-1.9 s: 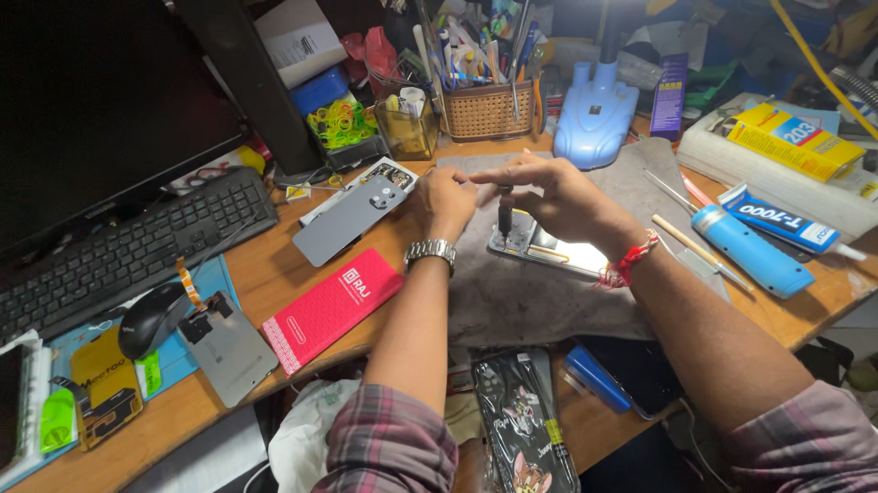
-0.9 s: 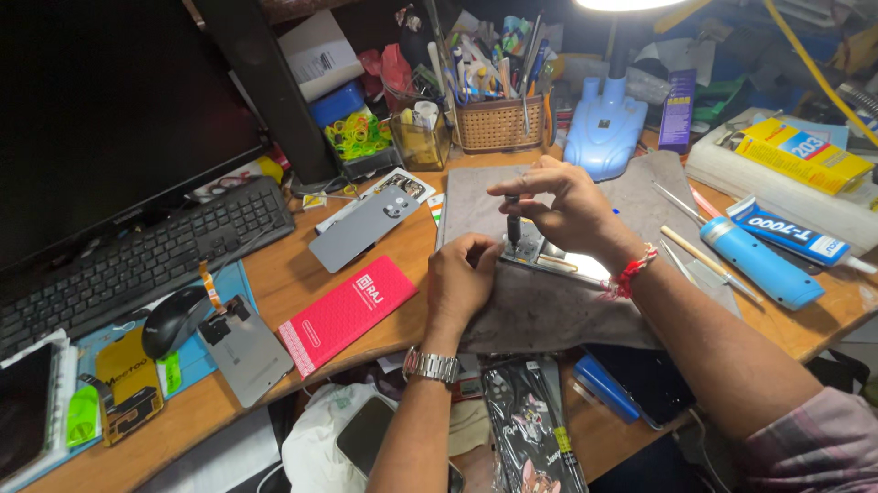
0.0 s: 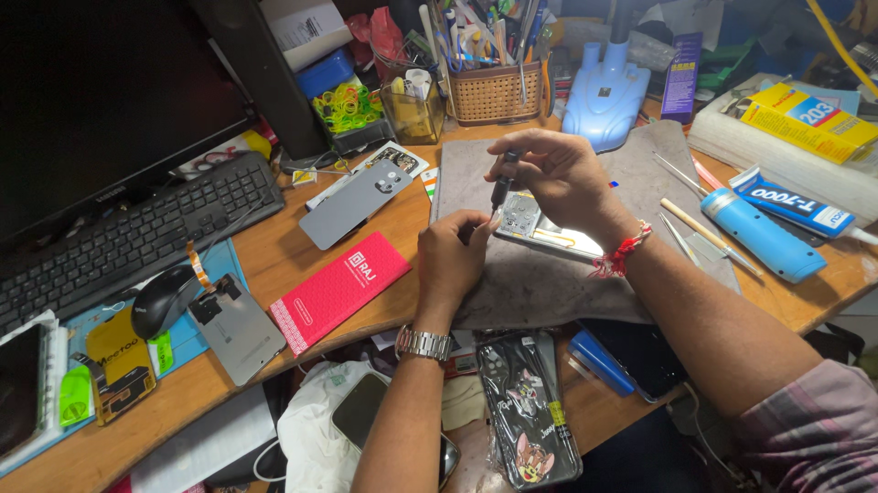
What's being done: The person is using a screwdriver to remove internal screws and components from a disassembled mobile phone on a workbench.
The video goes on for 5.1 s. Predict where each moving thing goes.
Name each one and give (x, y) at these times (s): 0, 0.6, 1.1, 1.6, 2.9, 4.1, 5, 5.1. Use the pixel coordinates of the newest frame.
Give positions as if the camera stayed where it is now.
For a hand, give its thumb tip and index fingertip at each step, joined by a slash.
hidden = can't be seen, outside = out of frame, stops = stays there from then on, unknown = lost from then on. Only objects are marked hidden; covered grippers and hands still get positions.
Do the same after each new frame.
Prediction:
black precision screwdriver: (502, 183) (501, 197) (500, 198) (498, 202) (503, 183) (500, 195) stops
left hand: (493, 221)/(488, 224) (518, 245)/(496, 229) (518, 244)/(495, 229) (519, 243)/(494, 223) (497, 219)/(485, 227) (518, 245)/(498, 223) stops
right hand: (504, 169)/(494, 152) (502, 182)/(485, 173) (502, 182)/(487, 174) (495, 194)/(475, 171) (499, 175)/(491, 147) (518, 187)/(486, 169) (495, 188)/(485, 161) (501, 183)/(484, 153)

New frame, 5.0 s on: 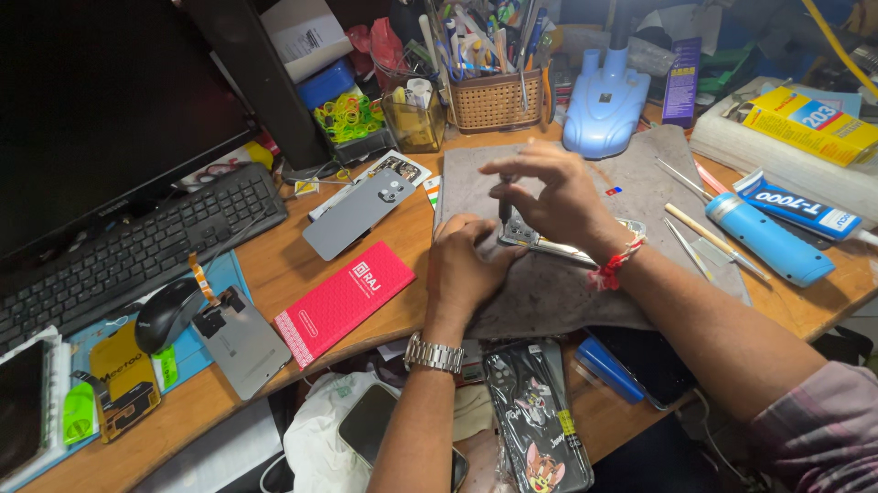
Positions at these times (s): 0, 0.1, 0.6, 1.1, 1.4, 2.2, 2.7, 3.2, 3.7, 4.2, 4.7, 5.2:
black precision screwdriver: (503, 204) (504, 200) (502, 203) (504, 204) (501, 206) (509, 200) (510, 211) (511, 206) (524, 200) (520, 204) (523, 212) (525, 202)
right hand: (495, 195)/(485, 169) (501, 190)/(484, 161) (497, 188)/(479, 166) (495, 191)/(485, 168) (494, 194)/(478, 181) (502, 186)/(488, 171) (507, 203)/(487, 187) (503, 202)/(492, 192) (515, 183)/(504, 174) (512, 194)/(501, 182) (517, 208)/(499, 192) (523, 190)/(504, 168)

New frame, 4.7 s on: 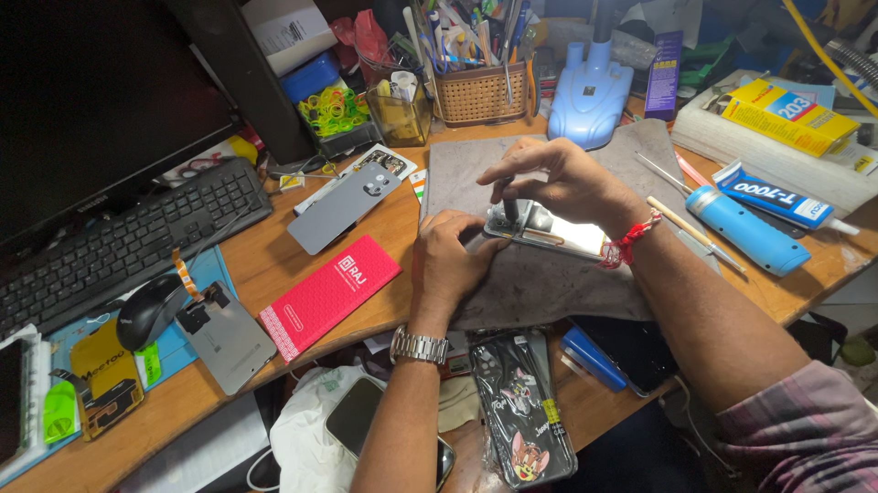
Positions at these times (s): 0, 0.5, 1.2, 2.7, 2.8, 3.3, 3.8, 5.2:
black precision screwdriver: (509, 204) (511, 194) (531, 157) (512, 155) (511, 155) (508, 159) (504, 164) (500, 177)
right hand: (502, 201)/(484, 184) (509, 183)/(490, 161) (529, 141)/(518, 122) (512, 135)/(502, 117) (512, 136)/(502, 118) (506, 148)/(496, 123) (500, 151)/(491, 129) (494, 167)/(481, 147)

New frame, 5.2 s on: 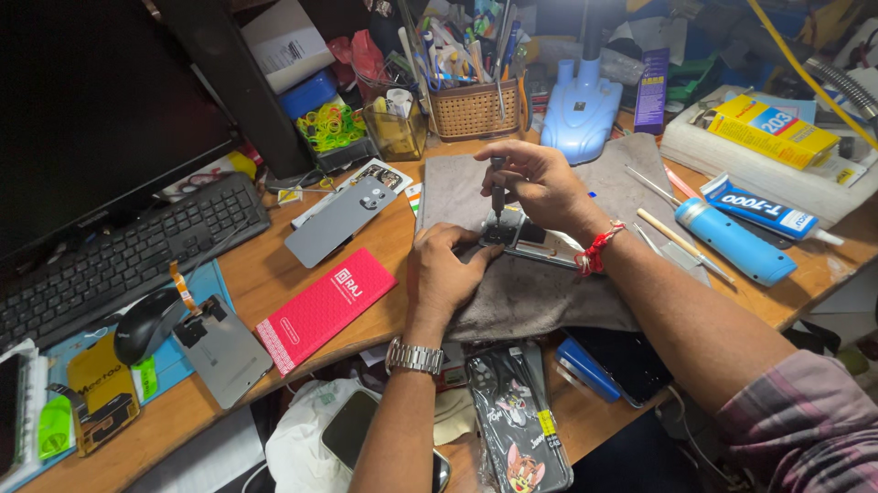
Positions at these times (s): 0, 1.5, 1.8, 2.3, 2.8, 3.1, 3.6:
black precision screwdriver: (497, 190) (493, 192) (489, 196) (491, 192) (516, 186) stops
right hand: (491, 180)/(478, 161) (489, 182)/(480, 161) (496, 186)/(470, 167) (485, 184)/(475, 158) (505, 173)/(497, 155) stops

